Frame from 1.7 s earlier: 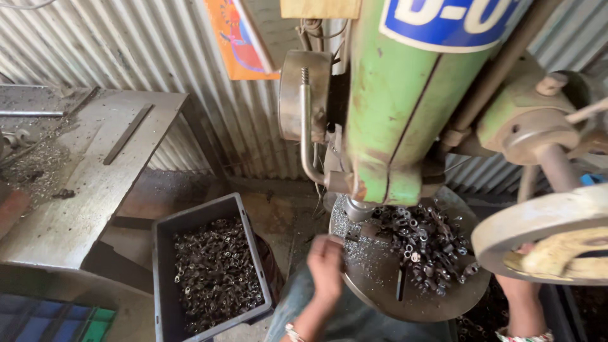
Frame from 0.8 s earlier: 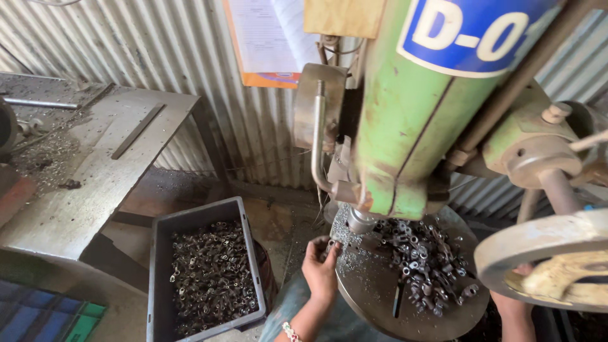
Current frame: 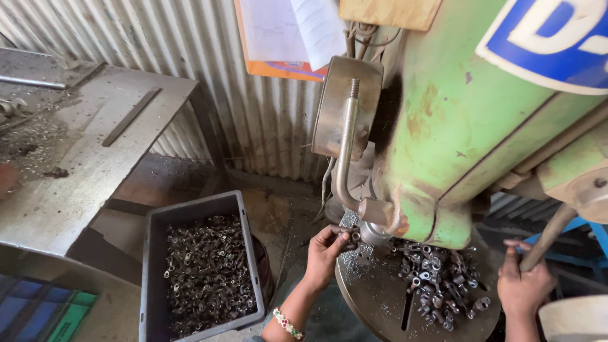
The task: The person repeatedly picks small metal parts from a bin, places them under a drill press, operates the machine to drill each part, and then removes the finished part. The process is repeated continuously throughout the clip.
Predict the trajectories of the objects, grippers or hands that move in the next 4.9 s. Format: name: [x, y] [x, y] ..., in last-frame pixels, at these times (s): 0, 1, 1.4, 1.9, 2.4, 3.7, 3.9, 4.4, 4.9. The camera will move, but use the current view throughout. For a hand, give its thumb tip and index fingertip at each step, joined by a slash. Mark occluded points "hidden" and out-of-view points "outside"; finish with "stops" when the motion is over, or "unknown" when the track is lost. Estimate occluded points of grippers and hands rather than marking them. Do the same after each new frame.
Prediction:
drill press feed lever: [548, 237] [542, 223] [536, 234] [501, 197] hidden [533, 220] [536, 230] [541, 245] [545, 238]
small dark metal part: [349, 237] [335, 236] [342, 234] [346, 232] [224, 219] hidden hidden hidden hidden
small dark metal part: hidden hidden hidden hidden hidden [333, 246] [333, 238] [347, 235] [348, 230]
left hand: [348, 234]/[351, 233] [336, 219]/[331, 236] [349, 220]/[345, 232] [351, 220]/[355, 230] [252, 231]/[266, 224] [333, 247]/[332, 239] [330, 238]/[333, 231] [346, 235]/[349, 231] [350, 232]/[351, 229]
right hand: [510, 248]/[506, 246] [498, 271]/[502, 257] [500, 257]/[495, 247] [488, 159]/[487, 166] [495, 260]/[492, 261] [496, 256]/[502, 253] [504, 254]/[505, 250] [501, 252]/[511, 248] [481, 164]/[482, 164]

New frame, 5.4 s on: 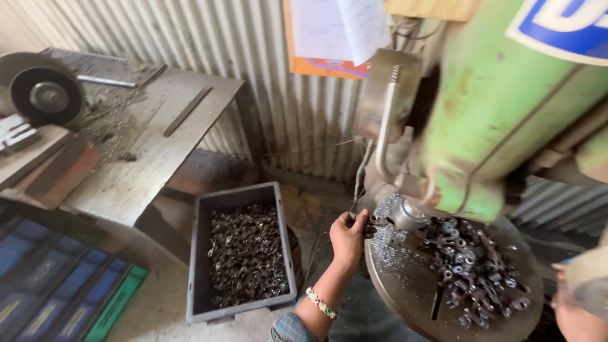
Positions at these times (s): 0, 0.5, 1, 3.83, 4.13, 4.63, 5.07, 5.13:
drill press feed lever: [607, 241] outside [578, 201] hidden hidden [597, 213] [573, 222] [559, 206]
small dark metal part: [367, 224] [381, 227] [385, 229] hidden hidden hidden hidden hidden
small dark metal part: hidden hidden hidden [387, 226] [366, 222] [371, 226] [382, 229] [383, 228]
left hand: [365, 212]/[365, 222] [382, 216]/[380, 223] [388, 222]/[391, 230] [385, 224]/[388, 222] [369, 215]/[368, 219] [375, 212]/[373, 221] [383, 222]/[384, 232] [385, 222]/[385, 231]
right hand: [551, 268]/[545, 269] [555, 264]/[553, 268] [553, 165]/[550, 165] unknown

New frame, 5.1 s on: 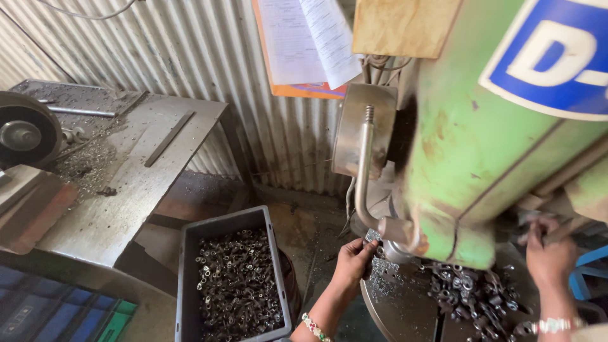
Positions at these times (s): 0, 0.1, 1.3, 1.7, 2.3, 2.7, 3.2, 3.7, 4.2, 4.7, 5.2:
drill press feed lever: [565, 230] [550, 214] hidden hidden [590, 238] [586, 249] [576, 247] [543, 221] [582, 236] [588, 261] [557, 222]
left hand: [376, 241]/[377, 252] [377, 241]/[378, 251] outside/[443, 324] [442, 334]/[430, 306] [365, 260]/[362, 244] [370, 254]/[369, 246] [368, 249]/[372, 246] [369, 243]/[369, 245] [363, 232]/[358, 249] [364, 234]/[365, 247] [375, 240]/[376, 254]
right hand: [531, 219]/[531, 219] [529, 203]/[530, 203] [529, 284]/[553, 268] [526, 284]/[565, 264] [584, 287]/[562, 277] [569, 286]/[556, 274] [537, 235]/[541, 231] [537, 220]/[534, 218] [541, 291]/[557, 287] [562, 272]/[547, 267] [535, 207]/[531, 207]

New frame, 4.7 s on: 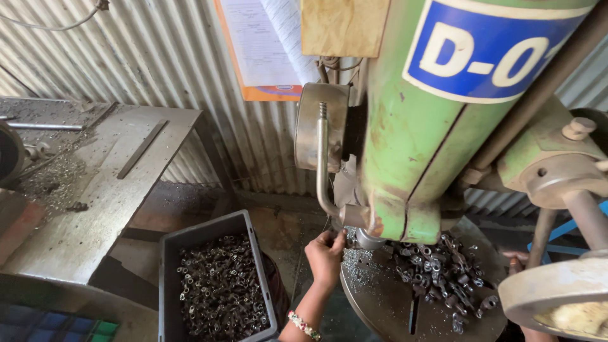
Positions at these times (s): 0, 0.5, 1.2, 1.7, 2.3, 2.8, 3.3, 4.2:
drill press feed lever: [541, 237] [513, 204] hidden hidden hidden [546, 217] [537, 222] [539, 207]
small dark metal part: [342, 242] [354, 247] [251, 250] hidden hidden hidden hidden hidden
small dark metal part: hidden hidden hidden hidden [335, 261] [344, 246] [351, 241] [340, 244]
left hand: [342, 230]/[343, 243] [353, 235]/[355, 249] [259, 253]/[274, 243] [403, 275]/[407, 253] [352, 266]/[337, 251] [347, 248]/[345, 240] [351, 239]/[355, 239] [339, 228]/[340, 237]
right hand: [521, 249]/[508, 246] [494, 192]/[491, 192] [510, 262]/[506, 263] unknown

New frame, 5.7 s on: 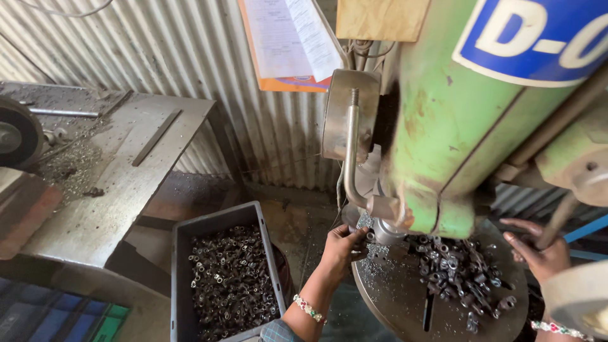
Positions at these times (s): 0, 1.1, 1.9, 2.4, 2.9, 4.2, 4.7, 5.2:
drill press feed lever: [558, 221] [569, 207] [564, 197] [575, 217] [570, 240] [562, 222] [529, 199] [584, 239]
small dark metal part: hidden [361, 273] [355, 254] [360, 237] [366, 239] [360, 240] [366, 241] [259, 242]
left hand: [366, 229]/[360, 235] [354, 264]/[358, 260] [357, 249]/[355, 252] [356, 238]/[357, 232] [363, 236]/[368, 234] [362, 225]/[363, 236] [369, 230]/[372, 238] [284, 245]/[294, 242]
right hand: [502, 231]/[501, 218] [538, 269]/[560, 242] [539, 262]/[555, 243] [532, 274]/[538, 258] [533, 252]/[526, 250] [556, 254]/[538, 245] [498, 166]/[514, 154] [555, 263]/[534, 257]

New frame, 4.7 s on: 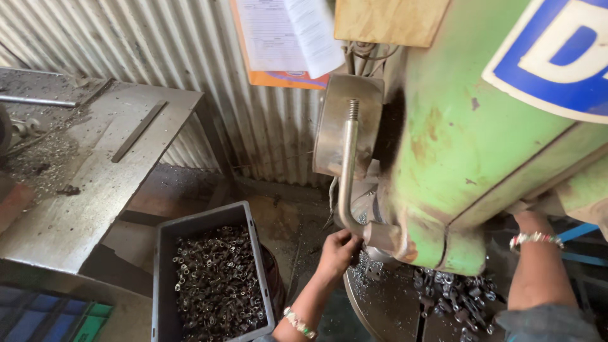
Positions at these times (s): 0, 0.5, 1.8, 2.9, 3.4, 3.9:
drill press feed lever: [525, 206] [578, 249] hidden [567, 245] [536, 202] [564, 225]
small dark metal part: [358, 245] [246, 244] hidden hidden hidden hidden
small dark metal part: hidden hidden hidden [361, 240] [361, 242] [346, 239]
left hand: [361, 233]/[364, 241] [273, 247]/[283, 244] [419, 301]/[406, 289] [359, 239]/[362, 236] [361, 242]/[361, 238] [341, 231]/[341, 236]
right hand: [495, 171]/[512, 159] [548, 272]/[527, 264] unknown

